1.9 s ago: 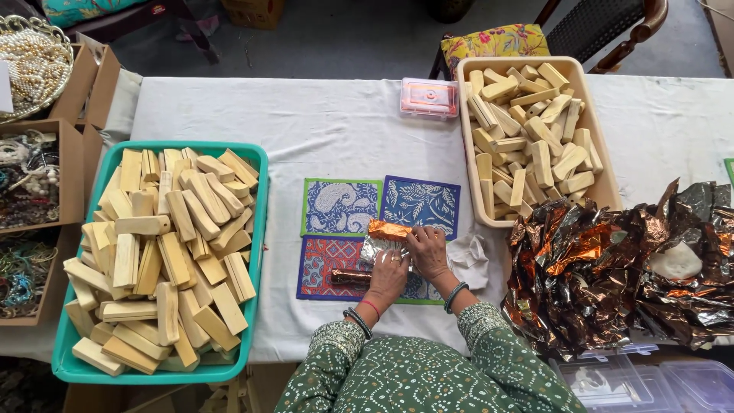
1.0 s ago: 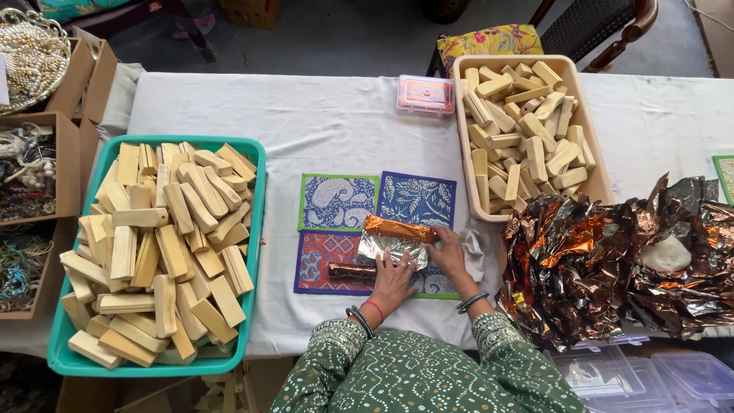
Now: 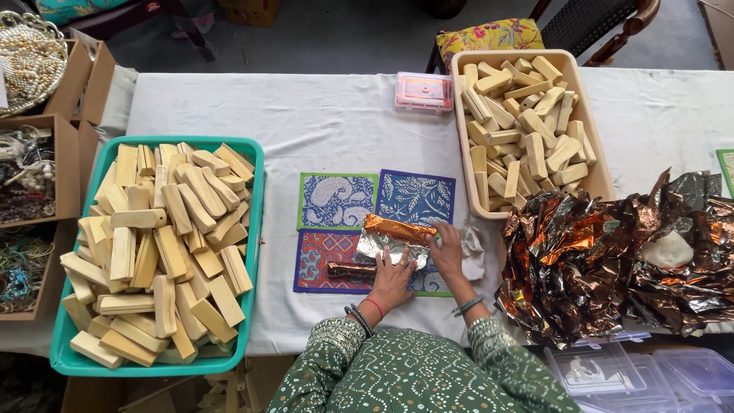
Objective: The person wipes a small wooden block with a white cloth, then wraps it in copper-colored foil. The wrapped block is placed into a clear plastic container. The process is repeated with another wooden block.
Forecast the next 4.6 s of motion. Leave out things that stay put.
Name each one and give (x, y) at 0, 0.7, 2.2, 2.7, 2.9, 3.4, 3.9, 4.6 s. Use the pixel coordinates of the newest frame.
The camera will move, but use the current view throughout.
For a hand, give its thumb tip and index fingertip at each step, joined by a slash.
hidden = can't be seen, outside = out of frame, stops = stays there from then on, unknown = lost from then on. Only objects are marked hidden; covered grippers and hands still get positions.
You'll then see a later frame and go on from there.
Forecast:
block in bright orange-copper foil: (398, 233) (391, 232) (390, 225) (400, 224) (395, 226) (388, 229) (390, 238) (369, 249)
left hand: (415, 295)/(414, 258) (412, 297)/(414, 259) (382, 218)/(386, 205) (376, 221)/(381, 213) (376, 225)/(381, 217) (371, 242)/(378, 223) (375, 238)/(381, 233) (342, 254)/(331, 238)
right hand: (431, 233)/(436, 223) (404, 241)/(405, 227) (400, 224)/(398, 218) (441, 224)/(441, 207) (408, 219)/(407, 212) (397, 233)/(401, 221) (400, 248)/(399, 239) (393, 261)/(393, 241)

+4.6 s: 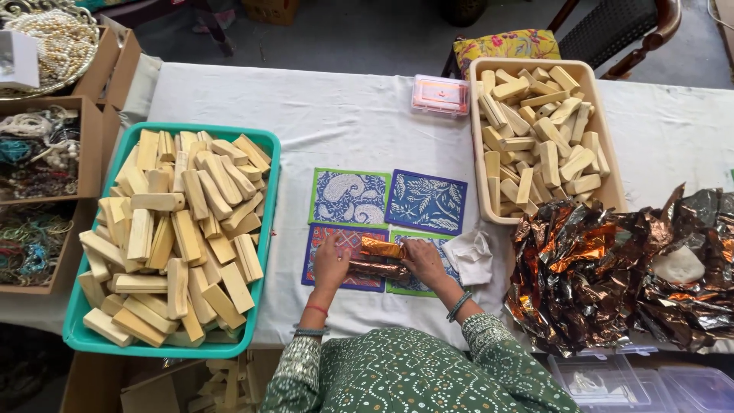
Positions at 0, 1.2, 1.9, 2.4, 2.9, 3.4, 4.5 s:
block in bright orange-copper foil: (376, 248) (336, 245) (349, 243) (329, 247) (340, 244) stops
block in dark copper foil: (374, 270) (374, 270) (374, 270) (374, 270) (360, 267) (362, 261) (380, 267)
left hand: (350, 252)/(340, 235) (324, 258)/(322, 230) (348, 260)/(344, 234) (353, 265)/(349, 239) (330, 251)/(329, 246) (333, 255)/(330, 246) (361, 257)/(361, 248)
right hand: (400, 261)/(401, 241) (351, 257)/(346, 234) (366, 263)/(366, 237) (393, 262)/(396, 248) (443, 270)/(447, 273) (488, 349)/(491, 344) (650, 367)/(651, 375)

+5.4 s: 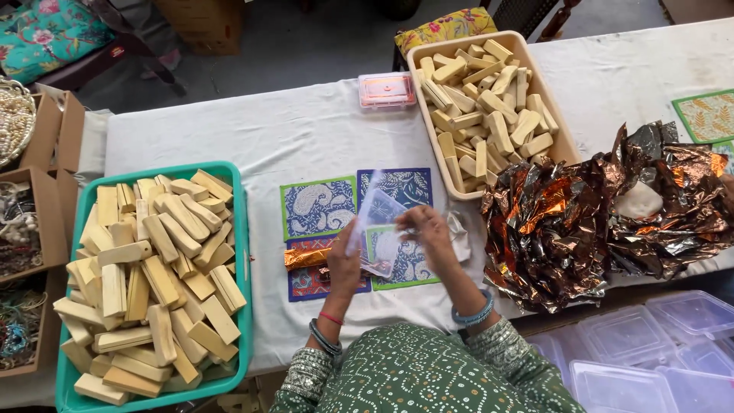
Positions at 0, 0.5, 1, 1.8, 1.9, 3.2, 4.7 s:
clear hinged plastic container: (380, 232) (355, 217) (351, 203) (358, 190) (358, 194) (374, 209) (367, 200)
white cloth: (458, 235) (440, 235) (383, 204) (377, 246) (394, 222) (456, 175) (456, 251)
left hand: (358, 237)/(354, 218) (327, 226)/(335, 214) (345, 220)/(356, 210) (341, 199)/(347, 187) (332, 194)/(339, 183) (320, 204)/(339, 188) (328, 184)/(337, 186)
right hand: (414, 210)/(407, 217) (445, 238)/(446, 231) (367, 242)/(368, 226) (386, 241)/(378, 234) (416, 219)/(412, 214) (445, 188)/(447, 185) (410, 214)/(410, 217)

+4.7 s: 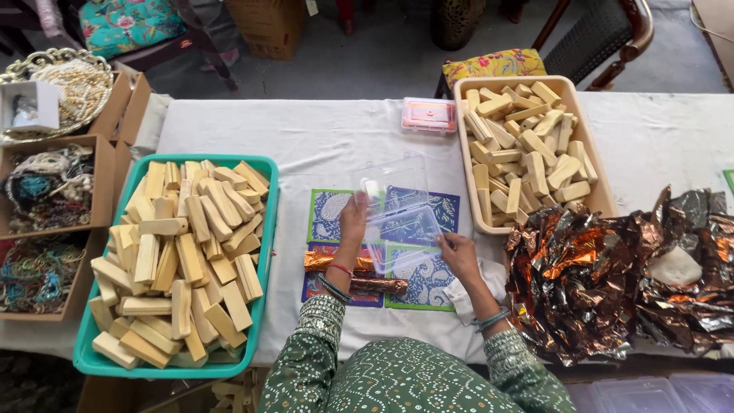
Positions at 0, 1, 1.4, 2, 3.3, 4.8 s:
block in bright orange-copper foil: (335, 263) (335, 263) (338, 256) (338, 253) (341, 258) (381, 221)
left hand: (363, 193)/(370, 197) (330, 277)/(331, 271) (354, 246)/(358, 234) (354, 246)/(363, 235) (352, 226)/(357, 236) (371, 226)/(370, 214)
right hand: (436, 236)/(436, 239) (415, 237)/(415, 241) (414, 236)/(415, 241) (369, 258)/(367, 250) (365, 267)/(365, 261) (393, 230)/(392, 222)

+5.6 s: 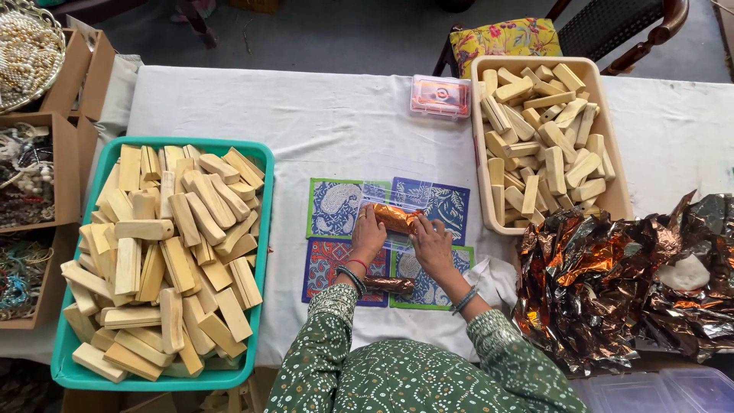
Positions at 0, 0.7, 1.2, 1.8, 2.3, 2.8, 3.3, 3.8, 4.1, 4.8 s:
block in dark copper foil: (380, 285) (380, 285) (380, 285) (380, 285) (380, 285) (377, 294) (362, 296) (362, 297) (367, 296) (378, 299)
left hand: (381, 222)/(368, 202) (378, 223)/(382, 209) (378, 221)/(380, 207) (380, 218)/(373, 206) (364, 242)/(358, 224) (358, 239)/(355, 221) (337, 266)/(336, 258) (331, 271)/(328, 262) (351, 283)/(347, 277) (368, 282)/(362, 264)
right hand: (411, 237)/(415, 218) (409, 237)/(413, 217) (412, 239)/(416, 228) (416, 244)/(417, 230) (420, 240)/(426, 236) (399, 266)/(399, 258) (380, 293)/(376, 279) (383, 295)/(380, 285) (385, 297)/(381, 282) (387, 299)/(385, 280)

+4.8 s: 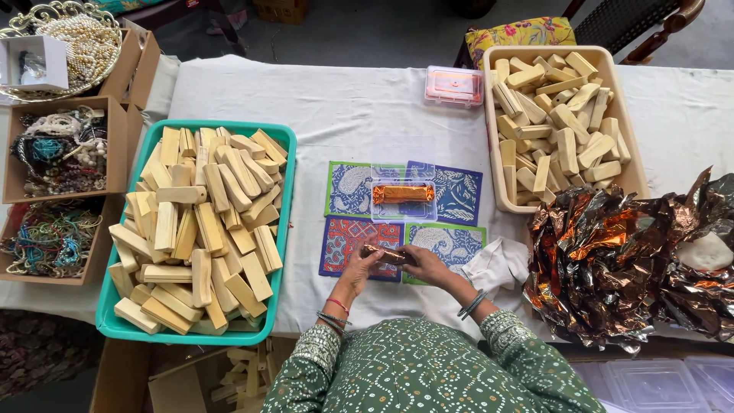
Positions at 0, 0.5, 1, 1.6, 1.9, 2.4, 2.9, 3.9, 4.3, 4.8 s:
block in dark copper foil: (388, 255) (395, 230) (400, 210) (392, 207) (390, 209) (396, 209) (407, 210) stops
left hand: (381, 252)/(375, 236) (376, 228)/(374, 225) (382, 211)/(379, 209) (379, 207)/(365, 199) (367, 210)/(368, 201) (385, 213)/(381, 203) (389, 212)/(381, 201) (391, 211)/(381, 201) (397, 206)/(392, 189) (400, 211)/(394, 194)
right hand: (399, 267)/(397, 251) (422, 233)/(422, 222) (431, 213)/(436, 197) (402, 216)/(399, 202) (403, 215)/(400, 203) (406, 216)/(402, 204) (436, 222)/(435, 210) (432, 217)/(432, 217) (429, 205)/(429, 188) (423, 203)/(424, 192)

